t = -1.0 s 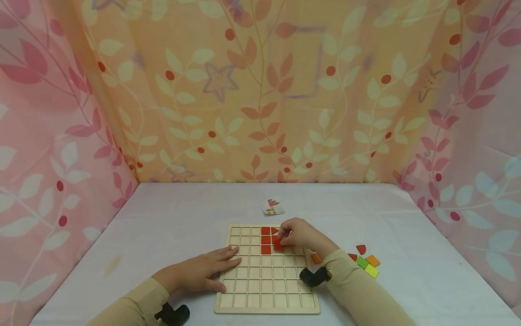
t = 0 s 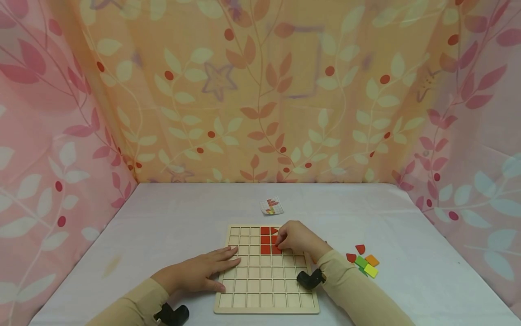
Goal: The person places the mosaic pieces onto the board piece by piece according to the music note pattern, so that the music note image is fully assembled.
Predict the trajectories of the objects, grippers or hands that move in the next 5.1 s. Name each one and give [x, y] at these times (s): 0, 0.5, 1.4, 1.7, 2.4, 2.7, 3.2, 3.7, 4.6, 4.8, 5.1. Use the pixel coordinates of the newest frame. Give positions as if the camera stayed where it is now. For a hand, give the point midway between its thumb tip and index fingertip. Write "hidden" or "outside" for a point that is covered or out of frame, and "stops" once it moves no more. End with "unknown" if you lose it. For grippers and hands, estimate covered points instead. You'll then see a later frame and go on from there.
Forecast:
red square tile: [337, 264] [337, 264] [337, 264] [337, 264] [336, 261] [323, 249] [292, 245] [286, 248] stops
right hand: [277, 249] [284, 243] [332, 249] [336, 264] [336, 259] [322, 249] [293, 242] [287, 247] [288, 248] [289, 247] [300, 239]

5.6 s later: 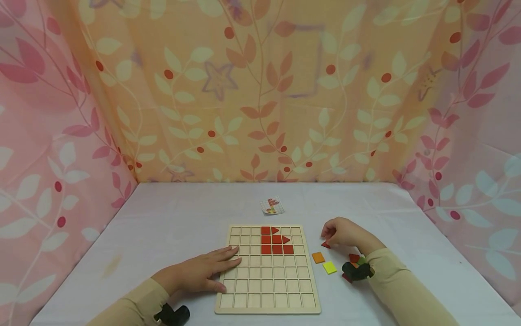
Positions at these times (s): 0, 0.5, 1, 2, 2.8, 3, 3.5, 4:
red triangle tile: [326, 244] [327, 244] [328, 244] [302, 244] [297, 249] stops
right hand: [325, 243] [328, 247] [329, 247] [304, 246] [298, 249] [298, 249] [298, 250] [315, 247]

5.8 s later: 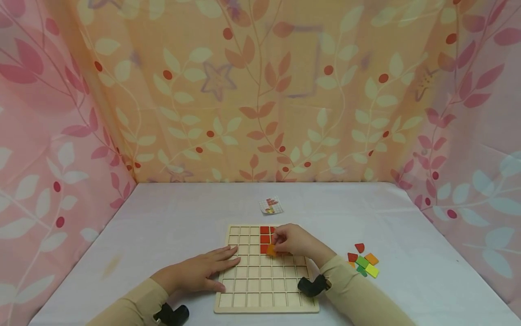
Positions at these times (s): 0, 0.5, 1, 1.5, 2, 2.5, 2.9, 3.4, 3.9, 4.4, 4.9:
orange square tile: [272, 251] [266, 259] stops
orange square tile: [349, 267] [349, 267] [349, 267] [349, 267] [349, 267] [349, 267] [350, 268] [346, 265] [305, 257] [274, 263] [266, 268]
right hand: [272, 248] [265, 258] [267, 259] [277, 253] [317, 250] [345, 263] [349, 270] [346, 264] [306, 256] [275, 262] [268, 266]

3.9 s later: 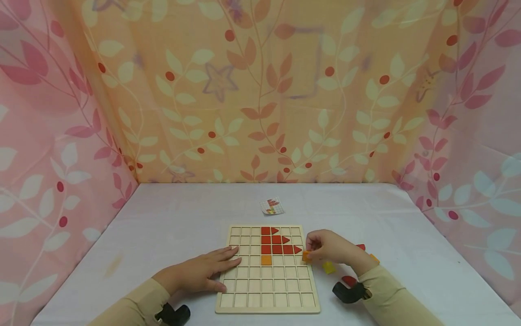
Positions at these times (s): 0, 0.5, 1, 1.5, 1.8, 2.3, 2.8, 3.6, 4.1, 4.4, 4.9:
orange square tile: [306, 257] [275, 264] [267, 268] stops
orange square tile: [374, 259] [374, 259] [374, 259] [374, 259] [374, 259] [374, 259] [374, 259] [373, 260] [370, 253] [342, 245] [288, 262]
right hand: [307, 256] [275, 262] [269, 266] [267, 272] [269, 272] [303, 252] [347, 249] [375, 263] [370, 256] [342, 247] [289, 262]

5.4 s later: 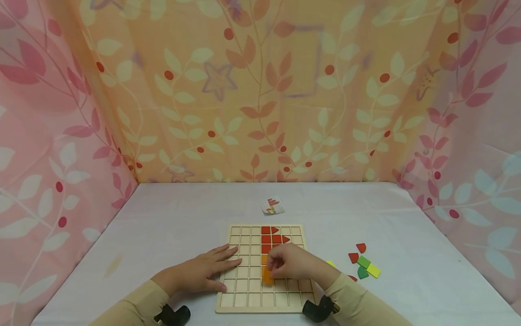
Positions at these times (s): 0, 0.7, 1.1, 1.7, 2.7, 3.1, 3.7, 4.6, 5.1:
dark green quarter-circle tile: [362, 273] [362, 273] [362, 273] [362, 273] [362, 273] [365, 274] [363, 274] [346, 264] [319, 270]
right hand: [269, 276] [267, 283] [267, 284] [302, 259] [360, 272] [366, 277] [365, 278] [342, 264] [313, 268]

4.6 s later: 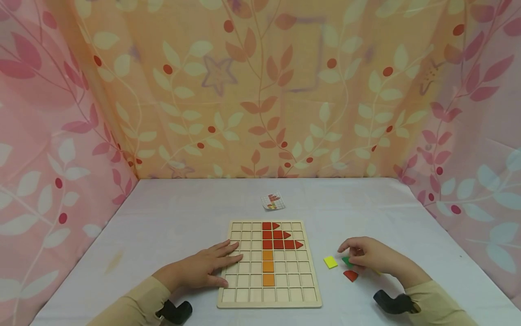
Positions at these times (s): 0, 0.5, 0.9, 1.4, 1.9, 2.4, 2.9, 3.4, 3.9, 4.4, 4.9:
dark green quarter-circle tile: [348, 261] [320, 267] [286, 282] [268, 294] stops
right hand: [343, 260] [314, 264] [284, 281] [269, 291] [267, 294] [266, 295] [263, 299] [263, 299] [275, 286] [316, 259] [331, 264]

